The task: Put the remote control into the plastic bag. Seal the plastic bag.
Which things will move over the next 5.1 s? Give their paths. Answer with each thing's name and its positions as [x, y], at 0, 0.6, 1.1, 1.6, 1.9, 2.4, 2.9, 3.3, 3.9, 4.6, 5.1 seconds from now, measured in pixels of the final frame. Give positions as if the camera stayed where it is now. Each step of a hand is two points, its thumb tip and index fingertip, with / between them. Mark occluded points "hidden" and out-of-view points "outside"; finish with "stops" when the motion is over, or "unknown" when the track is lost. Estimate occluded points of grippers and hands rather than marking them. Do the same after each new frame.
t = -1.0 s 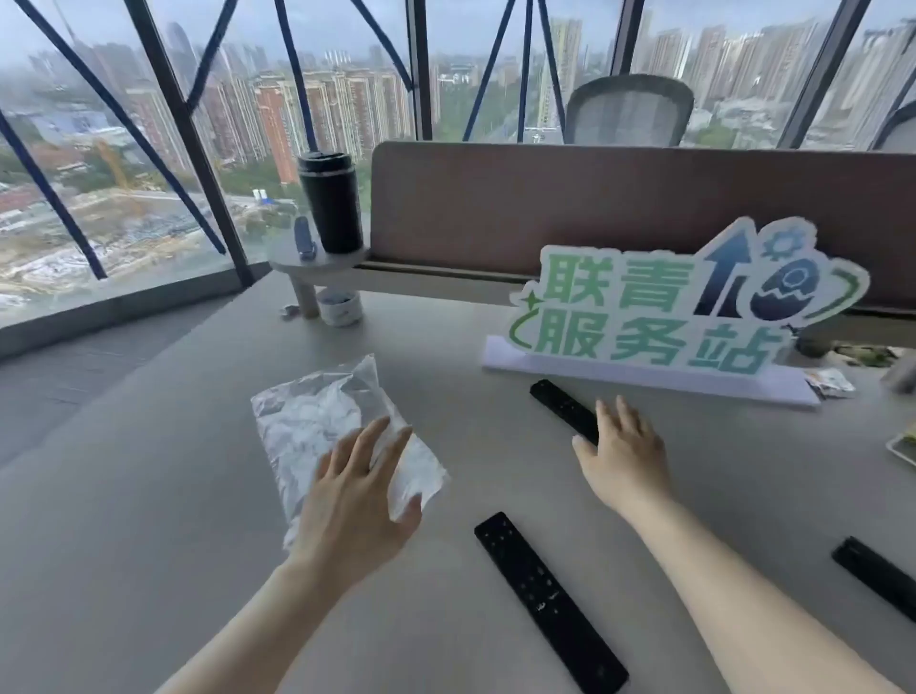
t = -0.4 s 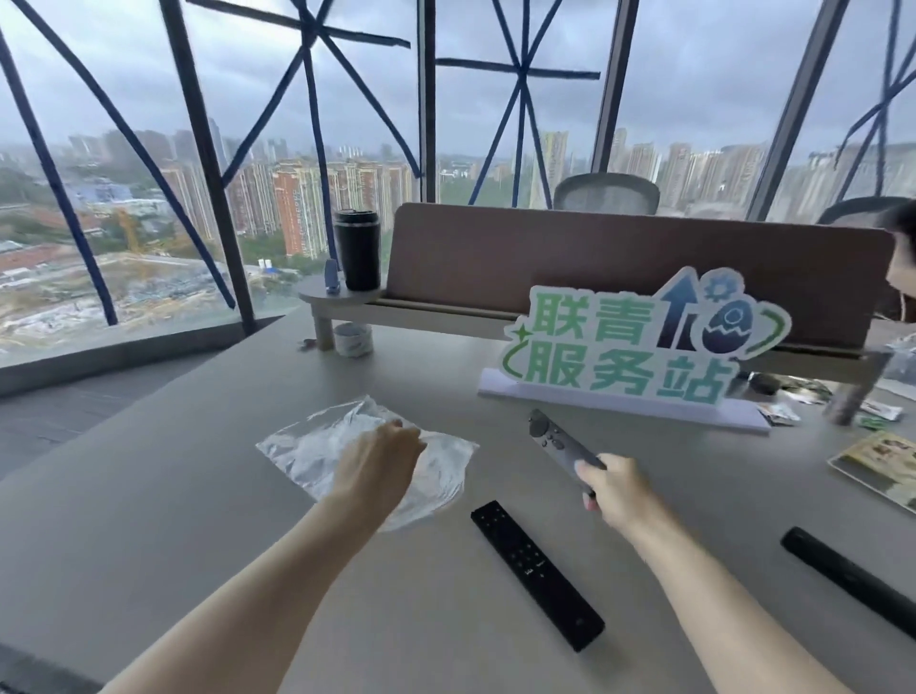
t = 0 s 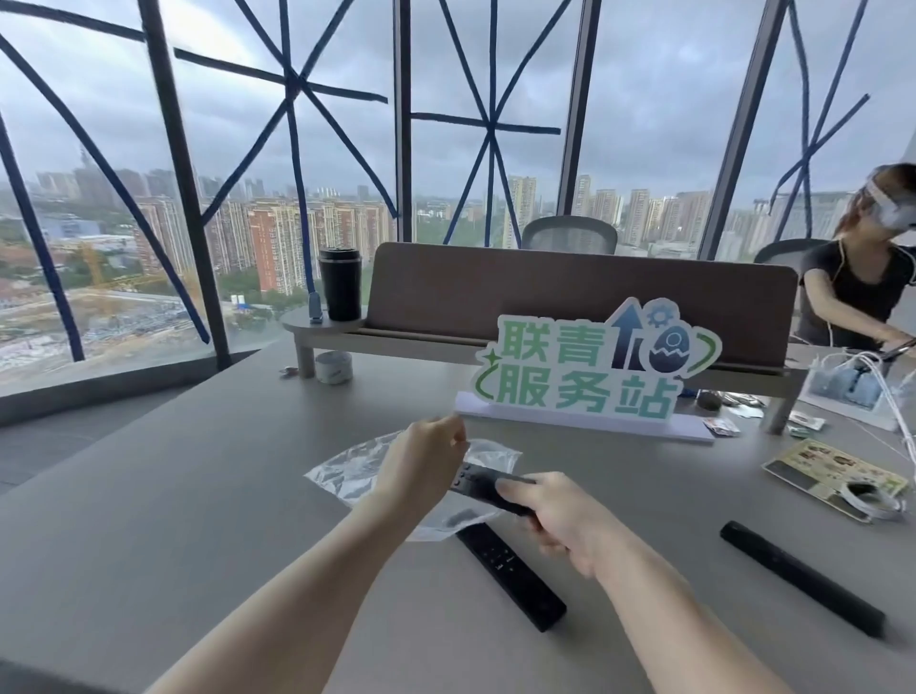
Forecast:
clear plastic zip bag: [412, 484] [393, 504] [425, 497] [479, 520] [484, 525] [533, 502] [512, 538] [502, 540] [525, 500] [595, 535] [663, 527]
black remote control: [490, 486] [393, 520] hidden hidden hidden hidden hidden hidden hidden hidden hidden
black remote control: [508, 572] [504, 562] [547, 548] [501, 540] [509, 543] [537, 529] hidden hidden hidden hidden hidden
black remote control: [801, 578] [801, 578] [801, 578] [801, 578] [783, 566] [755, 581] [561, 536] [529, 532] hidden hidden hidden
left hand: [460, 439]/[457, 443] [415, 446]/[418, 454] [491, 435]/[491, 441] [535, 454]/[535, 460] [548, 458]/[547, 469] [564, 400]/[566, 412] [588, 476]/[586, 485] [565, 485]/[564, 493] [470, 438]/[485, 432] [513, 399]/[518, 390] [515, 410]/[512, 417]
right hand: [499, 488]/[514, 508] [507, 593]/[537, 594] [581, 556]/[608, 579] [601, 534]/[581, 552] [799, 585]/[801, 570] [793, 598]/[807, 615] [623, 536]/[614, 559] [600, 521]/[606, 491] [655, 461]/[627, 439] [696, 378]/[686, 389] [734, 379]/[747, 410]

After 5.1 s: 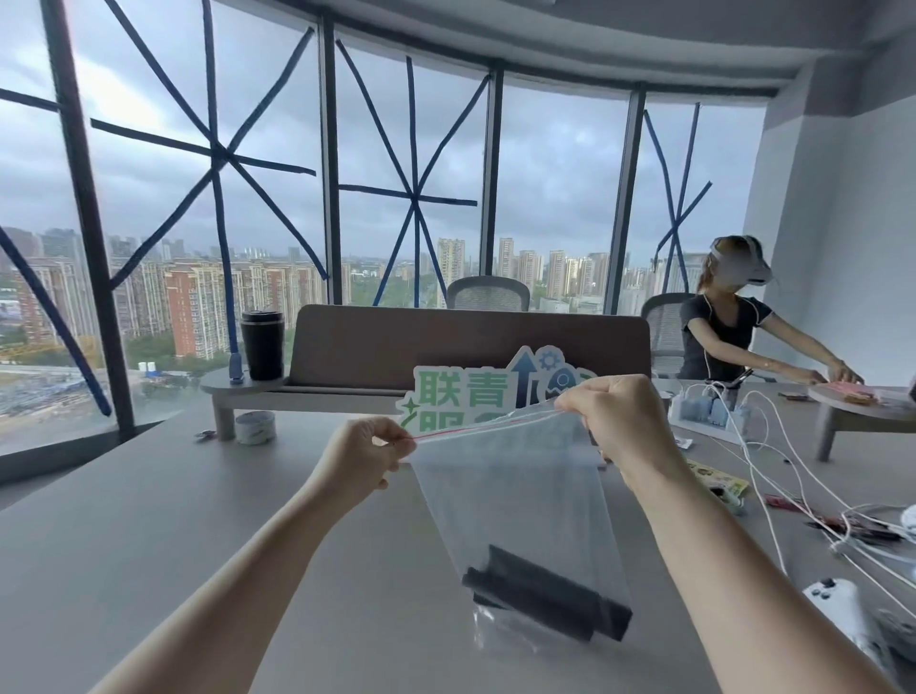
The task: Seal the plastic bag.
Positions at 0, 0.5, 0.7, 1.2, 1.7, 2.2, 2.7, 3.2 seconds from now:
clear plastic zip bag: [527, 527] [509, 531] [515, 531] [519, 521] [509, 522] [474, 515] [418, 507] [315, 435]
left hand: [411, 444]/[410, 451] [465, 402]/[468, 413] [468, 402]/[470, 407] [472, 402]/[472, 411] [467, 401]/[468, 414] [406, 392]/[414, 400] [344, 386]/[351, 394] [241, 360]/[253, 357]
right hand: [564, 403]/[577, 425] [484, 409]/[486, 411] [486, 401]/[490, 409] [490, 400]/[492, 405] [479, 395]/[483, 409] [526, 406]/[526, 420] [513, 406]/[530, 425] [372, 346]/[380, 361]

